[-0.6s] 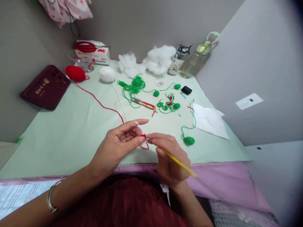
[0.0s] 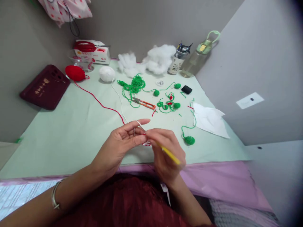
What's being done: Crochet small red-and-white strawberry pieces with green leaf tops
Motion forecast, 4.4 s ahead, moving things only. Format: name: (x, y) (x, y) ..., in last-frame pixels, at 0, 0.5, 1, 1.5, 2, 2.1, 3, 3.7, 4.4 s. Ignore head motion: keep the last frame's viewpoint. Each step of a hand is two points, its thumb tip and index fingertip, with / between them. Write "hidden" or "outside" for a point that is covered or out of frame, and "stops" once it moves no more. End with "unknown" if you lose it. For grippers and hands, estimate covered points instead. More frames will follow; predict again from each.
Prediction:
yellow-handled crochet hook: (170, 155) (178, 139) (187, 145) (167, 166) (161, 164) (187, 141) (166, 164) (180, 135) (175, 140)
small red-and-white crochet piece: (145, 138) (146, 139) (144, 139) (145, 138) (144, 140) (140, 134) (144, 139) (142, 137) (146, 139)
right hand: (152, 140)/(144, 133) (158, 134)/(152, 132) (166, 140)/(157, 138) (152, 145)/(144, 138) (152, 143)/(145, 135) (163, 136)/(155, 132) (153, 144)/(144, 137) (167, 133)/(159, 134) (158, 133)/(152, 132)

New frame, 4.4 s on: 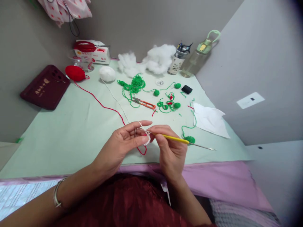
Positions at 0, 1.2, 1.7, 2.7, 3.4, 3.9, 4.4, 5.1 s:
yellow-handled crochet hook: (175, 139) (176, 146) (179, 138) (177, 142) (179, 132) (157, 164) (162, 162) (183, 133)
right hand: (158, 133)/(152, 132) (154, 139)/(148, 132) (161, 132)/(153, 131) (157, 136)/(149, 133) (168, 131)/(159, 131) (151, 144)/(142, 137) (151, 141)/(146, 134) (171, 133)/(160, 132)

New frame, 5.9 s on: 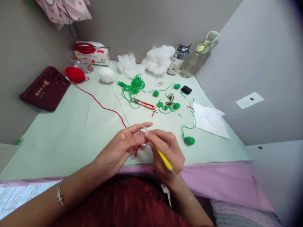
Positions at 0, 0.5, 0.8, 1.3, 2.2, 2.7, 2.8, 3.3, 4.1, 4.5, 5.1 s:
yellow-handled crochet hook: (165, 160) (180, 134) (185, 144) (182, 139) (180, 131) (188, 143) (185, 135) (189, 150) (176, 141) (182, 132) (177, 157)
right hand: (152, 143)/(146, 135) (168, 132)/(158, 132) (166, 140)/(156, 136) (165, 135)/(156, 134) (172, 131)/(160, 132) (172, 138)/(162, 134) (174, 135)/(163, 135) (165, 141)/(156, 136) (159, 134)/(152, 133) (172, 132)/(162, 133) (159, 142)/(149, 136)

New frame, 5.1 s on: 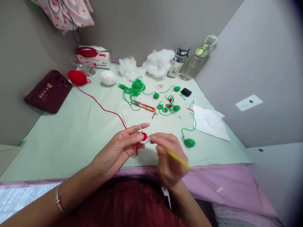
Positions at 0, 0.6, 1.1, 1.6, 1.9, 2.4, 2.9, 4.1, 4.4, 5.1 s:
yellow-handled crochet hook: (177, 158) (187, 142) (180, 133) (187, 137) (188, 155) (173, 159) (159, 164) (169, 175) (188, 144) (182, 137)
right hand: (158, 144)/(149, 138) (166, 136)/(159, 133) (168, 131)/(161, 132) (173, 135)/(162, 136) (165, 145)/(154, 142) (155, 144)/(148, 138) (150, 144)/(144, 137) (150, 151)/(143, 143) (167, 138)/(158, 135) (167, 134)/(159, 133)

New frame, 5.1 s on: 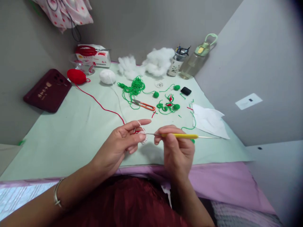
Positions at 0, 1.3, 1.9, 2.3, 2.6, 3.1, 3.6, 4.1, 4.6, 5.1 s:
yellow-handled crochet hook: (182, 136) (160, 187) (181, 141) (172, 161) (184, 150) (180, 139) (179, 132) (180, 132) (178, 141) (183, 140)
small red-and-white crochet piece: (142, 136) (138, 135) (141, 134) (144, 136) (142, 135) (145, 137) (141, 142) (140, 136) (145, 138) (157, 146)
left hand: (150, 134)/(151, 122) (141, 133)/(145, 122) (145, 134)/(140, 116) (147, 131)/(148, 119) (145, 134)/(144, 116) (148, 136)/(151, 124) (150, 146)/(157, 127) (148, 136)/(151, 121) (153, 139)/(150, 118) (151, 136)/(147, 119)
right hand: (167, 133)/(159, 132) (144, 153)/(138, 151) (161, 140)/(150, 137) (153, 143)/(147, 138) (161, 141)/(155, 138) (160, 135)/(154, 134) (172, 130)/(165, 134) (170, 130)/(163, 132) (157, 135)/(150, 135) (163, 133)/(155, 133)

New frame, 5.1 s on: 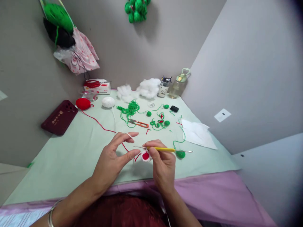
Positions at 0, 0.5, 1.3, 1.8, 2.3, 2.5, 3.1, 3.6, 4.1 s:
yellow-handled crochet hook: (164, 149) (148, 140) (125, 127) (126, 123) (120, 120) (121, 120) (124, 122) stops
small red-and-white crochet piece: (146, 156) (138, 143) (123, 119) (123, 118) (117, 114) (118, 115) (120, 117) stops
orange thread snips: (139, 123) (139, 123) (135, 119) (137, 119) (132, 119) (131, 119) (132, 119) (131, 125) (131, 125)
left hand: (141, 148)/(138, 135) (138, 133)/(134, 137) (121, 117)/(119, 122) (120, 117)/(118, 121) (115, 114)/(114, 116) (116, 113)/(117, 118) (117, 116)/(115, 121) (119, 118)/(116, 122) (120, 119)/(117, 122)
right hand: (150, 145)/(144, 145) (134, 144)/(136, 130) (137, 119)/(137, 113) (139, 116)/(137, 119) (128, 117)/(129, 119) (127, 117)/(127, 118) (129, 114)/(129, 121) (128, 122)/(130, 125) (127, 121)/(130, 124)

